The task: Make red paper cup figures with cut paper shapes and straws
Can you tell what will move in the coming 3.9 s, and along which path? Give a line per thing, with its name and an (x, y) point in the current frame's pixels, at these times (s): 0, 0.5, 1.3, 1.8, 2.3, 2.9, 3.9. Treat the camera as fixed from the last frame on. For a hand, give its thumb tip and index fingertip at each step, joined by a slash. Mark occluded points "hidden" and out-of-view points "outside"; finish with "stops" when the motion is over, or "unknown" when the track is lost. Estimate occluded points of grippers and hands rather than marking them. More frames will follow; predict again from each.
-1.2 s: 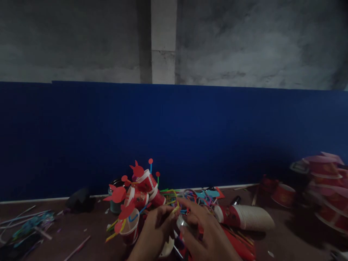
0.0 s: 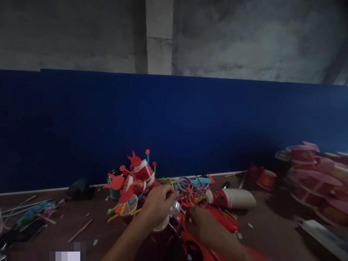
yellow and orange straw pair: (173, 191) (177, 192) (178, 193) (179, 196) (174, 185) (158, 199) (176, 192)
dark-handled scissors: (179, 238) (192, 227) (211, 211) (202, 208) (194, 210) hidden hidden
left hand: (177, 191)/(175, 200) (179, 195)/(181, 194) (178, 195)/(178, 194) (182, 199)/(181, 198) (183, 182)/(180, 183) (169, 180)/(168, 181) (180, 202)/(178, 208)
right hand: (186, 221)/(183, 221) (188, 252)/(180, 243) (217, 217)/(203, 208) (205, 213)/(193, 209) (196, 214)/(190, 207) unknown

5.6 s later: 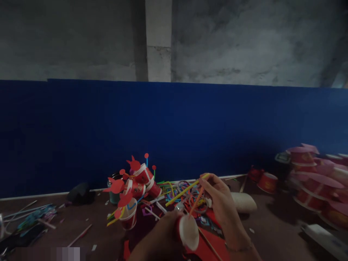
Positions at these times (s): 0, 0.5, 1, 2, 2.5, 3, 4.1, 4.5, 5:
red paper cup: (186, 231) (172, 218) (170, 223) (171, 227) (168, 225) (168, 226) (166, 221) (166, 221) (165, 226)
yellow and orange straw pair: (193, 190) (180, 204) (190, 200) hidden hidden (177, 220) (170, 212) (169, 214) hidden
left hand: (192, 251)/(189, 218) (181, 241)/(176, 203) (167, 253)/(170, 209) (173, 247)/(175, 220) (166, 245)/(171, 215) (159, 231)/(169, 214) (159, 229)/(172, 209) (163, 234)/(171, 208) (169, 248)/(176, 214)
right hand: (199, 179)/(201, 178) (185, 197)/(184, 196) (198, 189)/(198, 191) (181, 227)/(180, 232) (185, 221)/(179, 225) (183, 208)/(181, 224) (176, 218)/(179, 223) (170, 210)/(172, 223) (170, 214)/(168, 226)

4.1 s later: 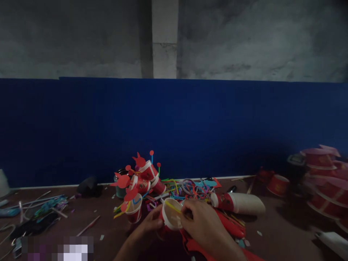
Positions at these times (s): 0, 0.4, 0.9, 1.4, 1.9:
red paper cup: (171, 217) (170, 217) (169, 222) stops
left hand: (164, 224)/(176, 206) (167, 229)/(176, 205) (174, 244)/(180, 211) (181, 260)/(183, 216) (180, 257)/(184, 214)
right hand: (181, 214)/(183, 220) (174, 207)/(176, 219) (175, 210)/(173, 222) (175, 213)/(174, 227) (175, 216)/(168, 222)

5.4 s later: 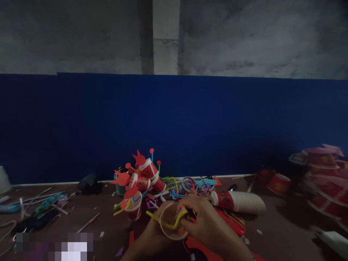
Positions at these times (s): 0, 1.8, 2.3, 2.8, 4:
yellow and orange straw pair: (173, 223) (164, 213) (166, 219) (167, 221) hidden
left hand: (186, 237)/(180, 210) (190, 230)/(185, 209) (188, 235)/(184, 215) unknown
right hand: (188, 221)/(183, 222) (181, 209)/(173, 198) (181, 220)/(177, 224) (186, 225)/(179, 228) unknown

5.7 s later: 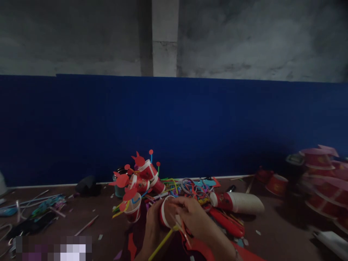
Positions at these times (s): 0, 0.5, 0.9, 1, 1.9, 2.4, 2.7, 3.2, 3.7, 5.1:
yellow and orange straw pair: (172, 231) (175, 234) (175, 232) (176, 232) (173, 231) (170, 230) (168, 229) (164, 228) (164, 224) (163, 217)
right hand: (178, 209)/(166, 205) (182, 207)/(179, 211) (177, 200)/(181, 209) (177, 199)/(182, 209) (178, 193)/(177, 201) (178, 189)/(182, 200) (184, 191)/(181, 182) (181, 226)/(171, 235) (178, 220)/(171, 225) (174, 210)/(175, 213)

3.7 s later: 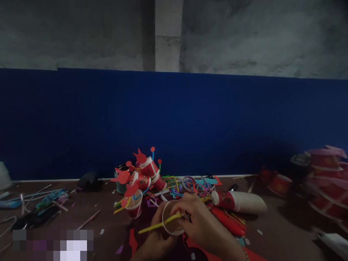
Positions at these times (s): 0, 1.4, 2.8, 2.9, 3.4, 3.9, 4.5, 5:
red paper cup: (173, 219) (172, 217) (164, 207) (163, 206) (172, 200) (172, 203) (175, 210) (171, 211)
yellow and orange straw pair: (166, 221) (164, 214) (161, 197) (160, 196) (167, 189) (166, 192) (165, 200) (158, 203)
left hand: (180, 229)/(176, 206) (178, 228)/(176, 207) (171, 215)/(172, 201) (170, 212)/(170, 200) (155, 201)/(156, 196) unknown
right hand: (180, 218)/(173, 223) (176, 207)/(176, 210) (180, 183)/(177, 187) (175, 186)/(172, 187) (170, 196)/(170, 187) (171, 201)/(169, 191) (171, 209)/(173, 197) (165, 221)/(169, 200)

